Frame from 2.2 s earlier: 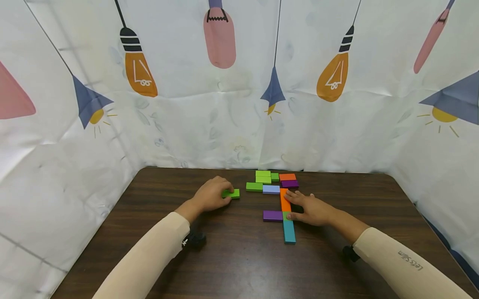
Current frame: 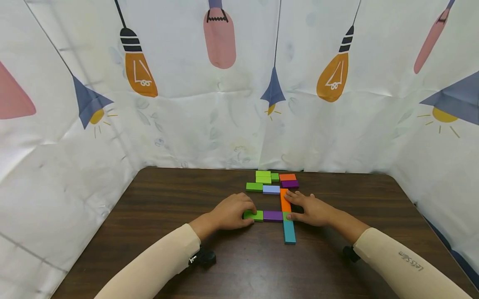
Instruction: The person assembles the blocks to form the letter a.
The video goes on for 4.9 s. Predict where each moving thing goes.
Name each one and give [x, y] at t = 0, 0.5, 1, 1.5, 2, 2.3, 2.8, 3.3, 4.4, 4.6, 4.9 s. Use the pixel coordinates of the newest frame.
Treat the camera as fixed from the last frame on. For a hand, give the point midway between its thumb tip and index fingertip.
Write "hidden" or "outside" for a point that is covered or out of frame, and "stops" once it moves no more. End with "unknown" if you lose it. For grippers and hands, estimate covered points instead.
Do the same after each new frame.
lime rectangular block: [263, 180] [263, 180] [263, 180] [263, 180] [263, 180] [265, 180] [257, 179] [247, 178] [230, 187] [230, 190] [230, 192]
left hand: [247, 220] [247, 220] [249, 219] [249, 197] [254, 190] [256, 190] [248, 190] [237, 190] [223, 193] [223, 196] [223, 198]

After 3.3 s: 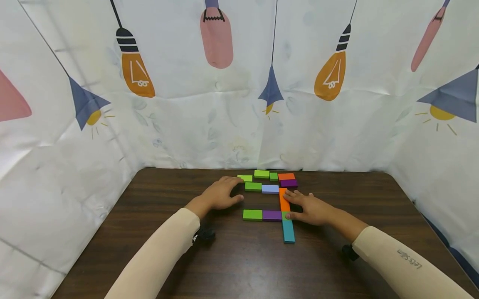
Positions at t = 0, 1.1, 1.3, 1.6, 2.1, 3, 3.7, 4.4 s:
lime rectangular block: [245, 178] [229, 187] [229, 190] [229, 193] [229, 195] [232, 209] [234, 219] [236, 224]
left hand: [236, 190] [221, 193] [222, 196] [222, 198] [221, 199] [224, 214] [226, 225] [228, 229]

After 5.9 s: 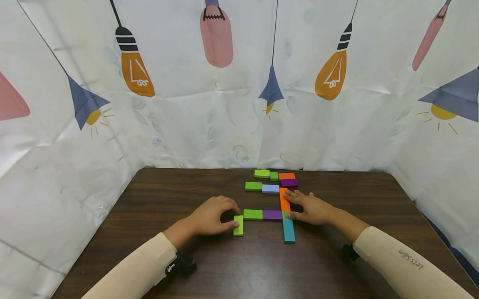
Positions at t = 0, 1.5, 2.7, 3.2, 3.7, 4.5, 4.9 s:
lime rectangular block: [262, 174] [262, 174] [262, 173] [253, 173] [243, 173] [231, 180] [228, 186]
left hand: [232, 221] [251, 187] [256, 185] unknown

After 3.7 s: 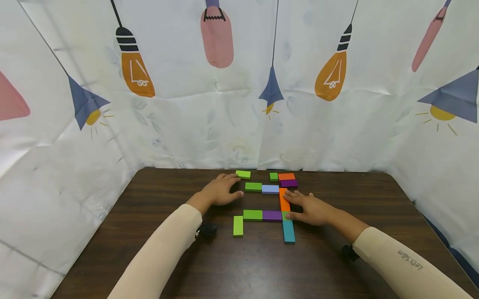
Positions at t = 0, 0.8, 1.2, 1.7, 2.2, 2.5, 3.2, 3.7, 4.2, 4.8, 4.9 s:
lime rectangular block: [243, 174] [231, 180] [228, 186] [226, 188] [228, 196] [229, 200] [232, 212] [236, 222] [238, 233] [240, 244] [241, 245]
left hand: [234, 187] [224, 190] [219, 193] [218, 193] [220, 200] [221, 204] [223, 218] [227, 229] [228, 240] [231, 251] [231, 252]

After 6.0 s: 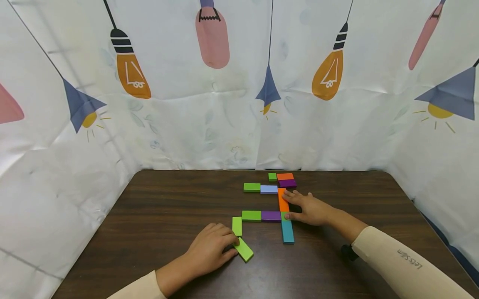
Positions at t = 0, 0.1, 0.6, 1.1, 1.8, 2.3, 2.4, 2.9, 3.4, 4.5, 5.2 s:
dark purple rectangular block: [287, 183] [287, 183] [287, 183] [287, 183] [287, 183] [287, 183] [287, 183] [287, 183] [287, 183] [304, 189] [317, 200]
left hand: [230, 252] [231, 252] [232, 251] [234, 253] [232, 264] [231, 269] unknown

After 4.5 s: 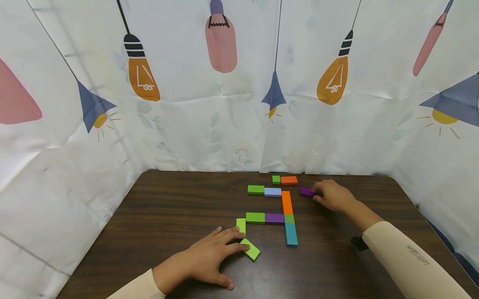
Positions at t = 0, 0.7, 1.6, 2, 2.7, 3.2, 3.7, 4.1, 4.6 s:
dark purple rectangular block: [308, 192] [321, 204] [303, 219] [295, 226] [282, 241] [276, 250] [274, 254] stops
right hand: [308, 198] [319, 209] [302, 225] [292, 233] [279, 245] [274, 252] [271, 257] stops

